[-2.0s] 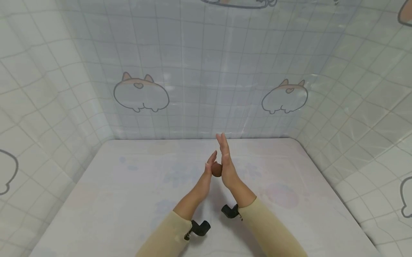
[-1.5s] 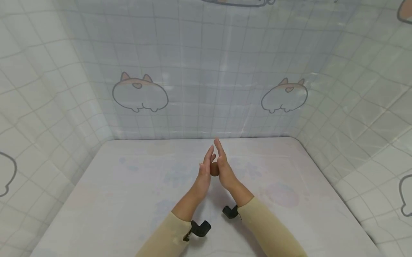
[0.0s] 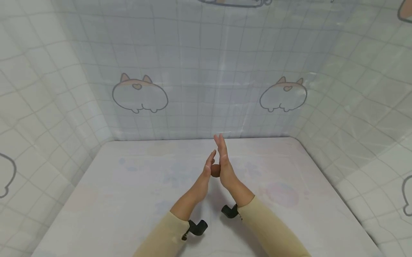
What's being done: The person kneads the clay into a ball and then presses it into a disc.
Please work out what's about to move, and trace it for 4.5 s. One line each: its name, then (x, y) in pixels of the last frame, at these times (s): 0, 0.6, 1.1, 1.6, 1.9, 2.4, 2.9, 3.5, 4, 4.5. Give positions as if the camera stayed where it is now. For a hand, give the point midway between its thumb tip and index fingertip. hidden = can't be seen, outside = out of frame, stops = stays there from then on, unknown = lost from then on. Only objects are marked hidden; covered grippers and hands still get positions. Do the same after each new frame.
brown clay ball: (216, 171) (212, 169) (206, 169) (206, 169) (209, 169) (215, 169) (211, 168) (204, 167) (207, 169) (212, 168)
left hand: (205, 157) (198, 152) (192, 144) (192, 144) (196, 149) (205, 155) (200, 153) (192, 145) (196, 147) (203, 153)
right hand: (218, 145) (210, 149) (205, 158) (206, 161) (210, 156) (213, 143) (208, 145) (200, 155) (202, 156) (208, 144)

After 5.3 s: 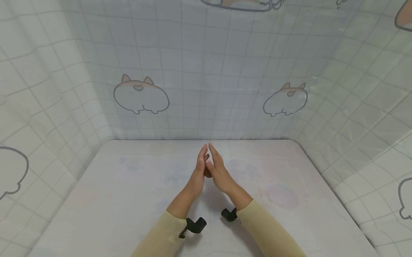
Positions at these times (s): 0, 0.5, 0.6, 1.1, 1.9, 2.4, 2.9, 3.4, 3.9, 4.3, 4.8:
left hand: (197, 151) (195, 147) (196, 148) (203, 155) (197, 152) (192, 146) (197, 153) (204, 156) (198, 150) (196, 146) (204, 154)
right hand: (203, 152) (200, 159) (200, 160) (209, 146) (204, 150) (199, 161) (204, 156) (212, 145) (210, 152) (209, 158) (216, 148)

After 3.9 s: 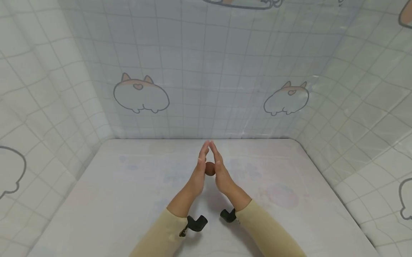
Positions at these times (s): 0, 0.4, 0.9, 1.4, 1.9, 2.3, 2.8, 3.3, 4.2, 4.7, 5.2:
brown clay ball: (210, 168) (208, 169) (213, 169) (216, 170) (211, 170) (207, 171) (210, 172) (216, 173) (212, 175) (207, 174) (205, 177)
left hand: (198, 149) (195, 146) (204, 153) (206, 156) (200, 150) (194, 145) (198, 152) (206, 159) (196, 154) (192, 150) (193, 152)
right hand: (209, 152) (208, 157) (216, 147) (217, 144) (210, 154) (205, 161) unknown

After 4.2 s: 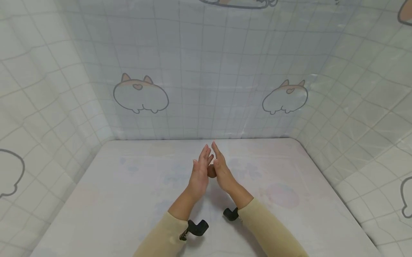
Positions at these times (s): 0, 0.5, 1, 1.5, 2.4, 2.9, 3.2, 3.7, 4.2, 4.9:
left hand: (196, 151) (192, 147) (192, 149) (199, 156) (202, 156) (190, 148) (189, 146) (195, 151) (205, 159) (198, 154)
right hand: (209, 151) (204, 159) (202, 164) (207, 154) (212, 147) (204, 157) (201, 164) (202, 165) (213, 154) unknown

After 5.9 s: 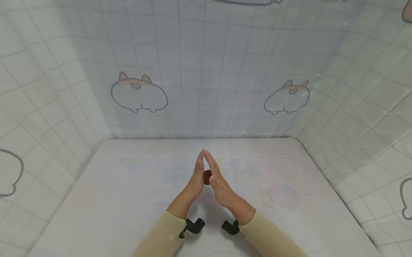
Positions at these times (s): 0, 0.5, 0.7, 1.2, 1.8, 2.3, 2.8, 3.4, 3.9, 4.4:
brown clay ball: (207, 177) (213, 177) (214, 176) (211, 173) (206, 177) (206, 180) (209, 181) (212, 179) (216, 176) (224, 178)
left hand: (196, 154) (203, 159) (205, 161) (197, 155) (191, 153) (192, 155) (199, 159) (200, 159) (195, 157) (193, 163)
right hand: (204, 165) (211, 154) stops

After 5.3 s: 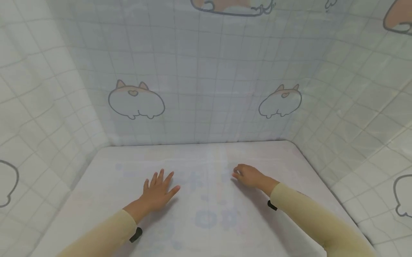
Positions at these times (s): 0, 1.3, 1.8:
left hand: (170, 181) (157, 171) (153, 171)

